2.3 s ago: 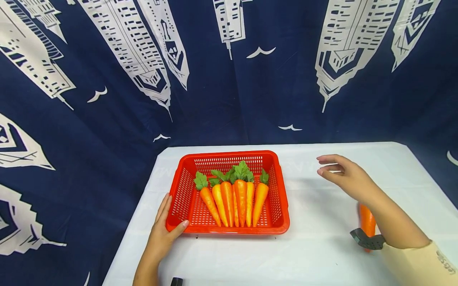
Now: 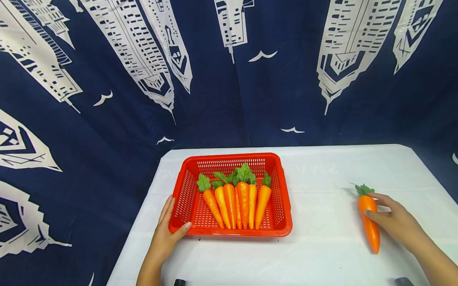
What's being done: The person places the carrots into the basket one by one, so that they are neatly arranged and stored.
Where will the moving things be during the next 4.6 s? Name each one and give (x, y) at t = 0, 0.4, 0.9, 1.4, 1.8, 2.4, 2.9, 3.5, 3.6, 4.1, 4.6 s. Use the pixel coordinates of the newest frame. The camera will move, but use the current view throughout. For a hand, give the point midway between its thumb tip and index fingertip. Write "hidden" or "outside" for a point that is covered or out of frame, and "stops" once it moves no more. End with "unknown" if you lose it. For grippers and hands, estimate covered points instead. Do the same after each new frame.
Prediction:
orange carrot with green leaves: (370, 220) (361, 209) (338, 195) (306, 181) (284, 174) (248, 170) (224, 180) (218, 194) (218, 197) (217, 202) (214, 203)
right hand: (372, 201) (364, 191) (340, 176) (310, 163) (288, 158) (250, 154) (224, 166) (217, 183) (217, 186) stops

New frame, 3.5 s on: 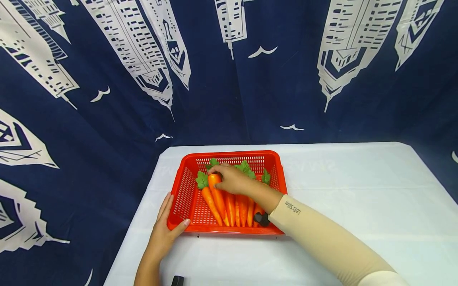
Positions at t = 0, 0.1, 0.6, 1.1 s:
orange carrot with green leaves: (217, 192) (217, 195) (215, 200) (213, 201)

